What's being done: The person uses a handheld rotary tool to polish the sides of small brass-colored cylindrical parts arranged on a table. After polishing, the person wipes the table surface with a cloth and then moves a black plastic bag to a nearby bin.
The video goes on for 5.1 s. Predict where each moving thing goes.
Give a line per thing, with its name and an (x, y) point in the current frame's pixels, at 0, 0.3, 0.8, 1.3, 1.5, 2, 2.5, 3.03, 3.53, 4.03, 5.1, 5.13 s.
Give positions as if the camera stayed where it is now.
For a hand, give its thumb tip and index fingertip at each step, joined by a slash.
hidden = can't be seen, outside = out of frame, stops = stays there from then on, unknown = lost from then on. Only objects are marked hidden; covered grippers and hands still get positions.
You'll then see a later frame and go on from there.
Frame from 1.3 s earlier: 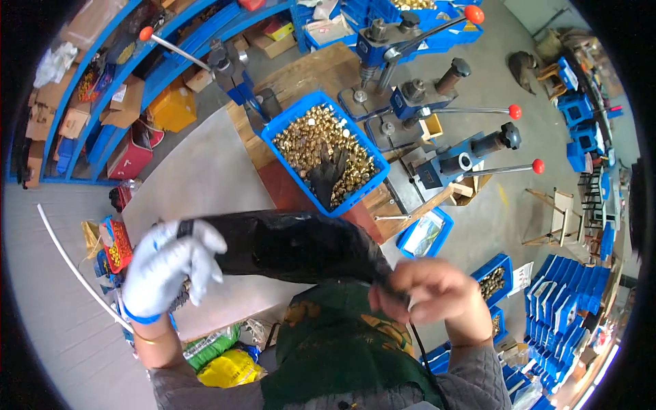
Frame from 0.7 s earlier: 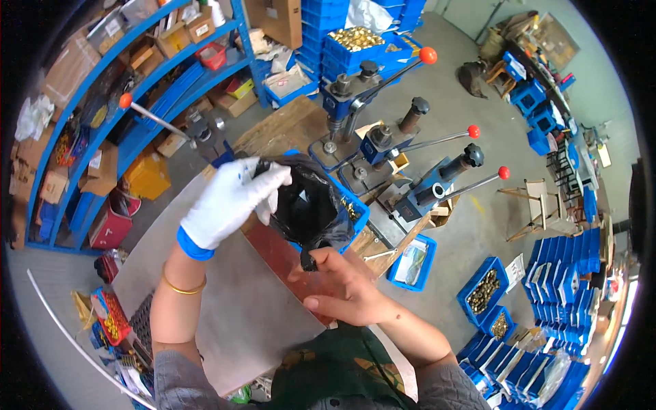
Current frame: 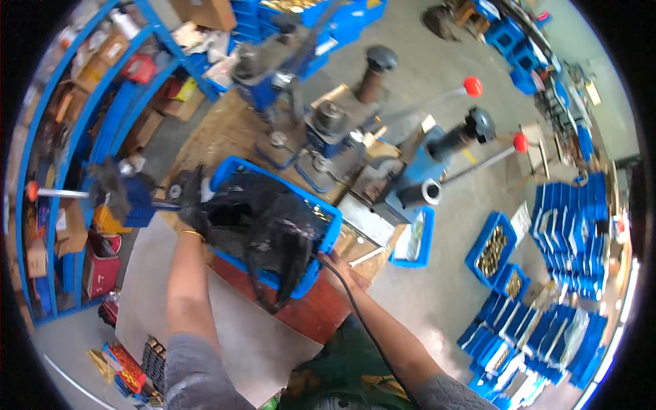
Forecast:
black plastic bag: (261, 225) (250, 241) (267, 282) (270, 282) hidden hidden hidden hidden hidden hidden hidden hidden
blue bin of small brass parts: (269, 225) (271, 245) (284, 279) (285, 280) (297, 289) (330, 310) (472, 316) (527, 276) (513, 264) hidden (511, 269) (511, 271)
thin metal rod tool: (366, 256) (366, 256) (370, 254) (352, 248) (341, 250) (348, 248) hidden hidden hidden hidden hidden hidden
left hand: (215, 178)/(201, 166) (208, 214)/(201, 207) (224, 253)/(221, 246) (224, 255)/(222, 248) unknown
right hand: (323, 251)/(325, 247) (320, 262)/(330, 267) (370, 258)/(368, 249) (356, 250)/(359, 248) (357, 255)/(359, 254) (392, 303)/(380, 305) (502, 313)/(485, 322) (549, 291)/(541, 291) (520, 289)/(522, 281) (522, 291)/(524, 284) (530, 277)/(519, 283) (530, 277)/(519, 284)

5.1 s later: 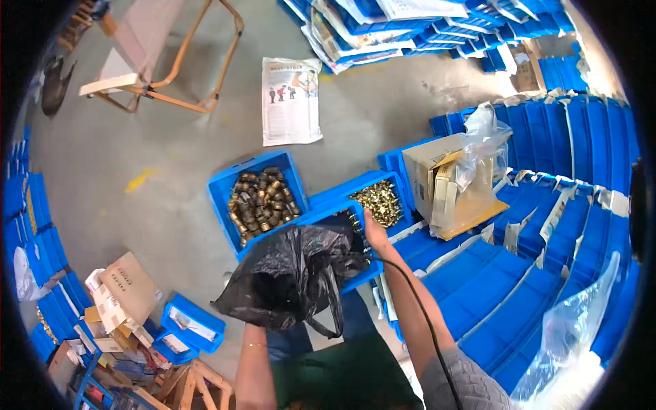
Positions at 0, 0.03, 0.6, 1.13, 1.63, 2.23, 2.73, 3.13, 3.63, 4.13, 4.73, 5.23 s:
black plastic bag: hidden hidden (367, 241) (371, 240) (372, 227) (371, 258) outside outside outside outside outside outside
blue bin of small brass parts: (305, 249) (312, 247) (368, 223) (370, 223) (376, 225) (376, 225) (376, 225) (376, 225) hidden hidden hidden hidden
right hand: (368, 209)/(367, 222) (372, 204)/(370, 217) (418, 184)/(418, 198) (421, 197)/(423, 206) (393, 261)/(390, 243) (421, 311)/(431, 301) outside outside outside outside outside outside

